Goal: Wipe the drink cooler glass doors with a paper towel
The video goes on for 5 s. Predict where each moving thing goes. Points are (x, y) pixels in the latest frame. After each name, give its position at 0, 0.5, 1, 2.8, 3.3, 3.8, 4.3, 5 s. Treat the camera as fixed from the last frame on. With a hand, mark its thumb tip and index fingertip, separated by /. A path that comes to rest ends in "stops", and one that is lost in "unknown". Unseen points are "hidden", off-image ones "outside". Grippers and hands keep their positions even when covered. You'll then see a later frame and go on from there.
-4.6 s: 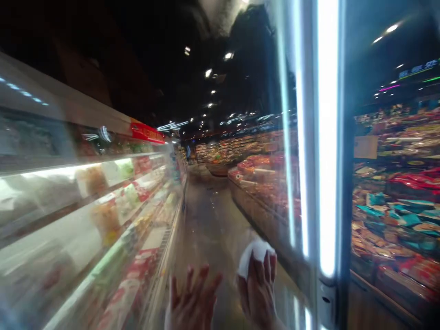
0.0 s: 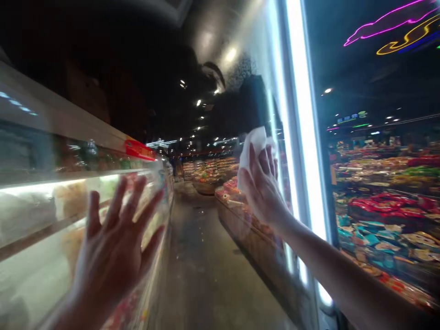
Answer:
white paper towel: (256, 156) (181, 169) (107, 265) outside (262, 322) (275, 225) (266, 216) (161, 222)
left hand: (160, 238)/(168, 204) (112, 270)/(108, 230) outside/(47, 301) unknown
right hand: (243, 177)/(250, 149) (173, 207)/(166, 177) (87, 302)/(81, 264) outside outside/(252, 312) (259, 251)/(260, 227) (254, 239)/(264, 213) (145, 249)/(140, 216)

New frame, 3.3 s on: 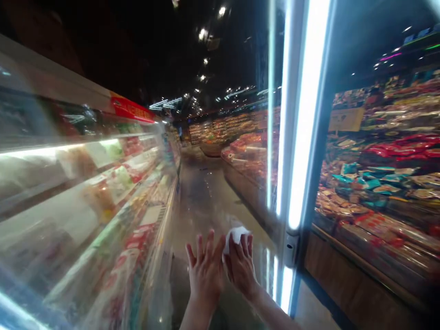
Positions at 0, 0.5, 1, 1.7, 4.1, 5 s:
white paper towel: (237, 239) (259, 169) (250, 160) (135, 167) (208, 183) (248, 63)
left hand: (222, 252)/(223, 234) (240, 191)/(246, 165) (203, 185)/(204, 158) (75, 212)/(44, 185) unknown
right hand: (227, 248)/(228, 233) (242, 192)/(244, 171) (236, 182)/(248, 156) (129, 191)/(112, 162) (209, 200)/(198, 185) (236, 101)/(237, 60)

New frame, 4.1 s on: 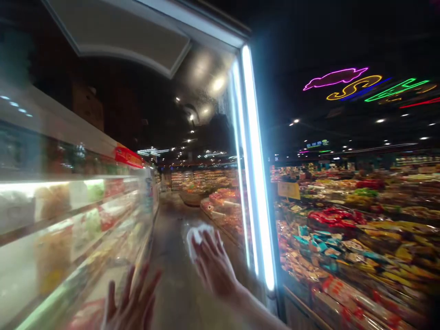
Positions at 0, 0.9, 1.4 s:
white paper towel: (200, 238) (231, 159) (212, 207)
right hand: (200, 258)/(191, 239) (224, 177)/(225, 156) (207, 228)/(203, 206)

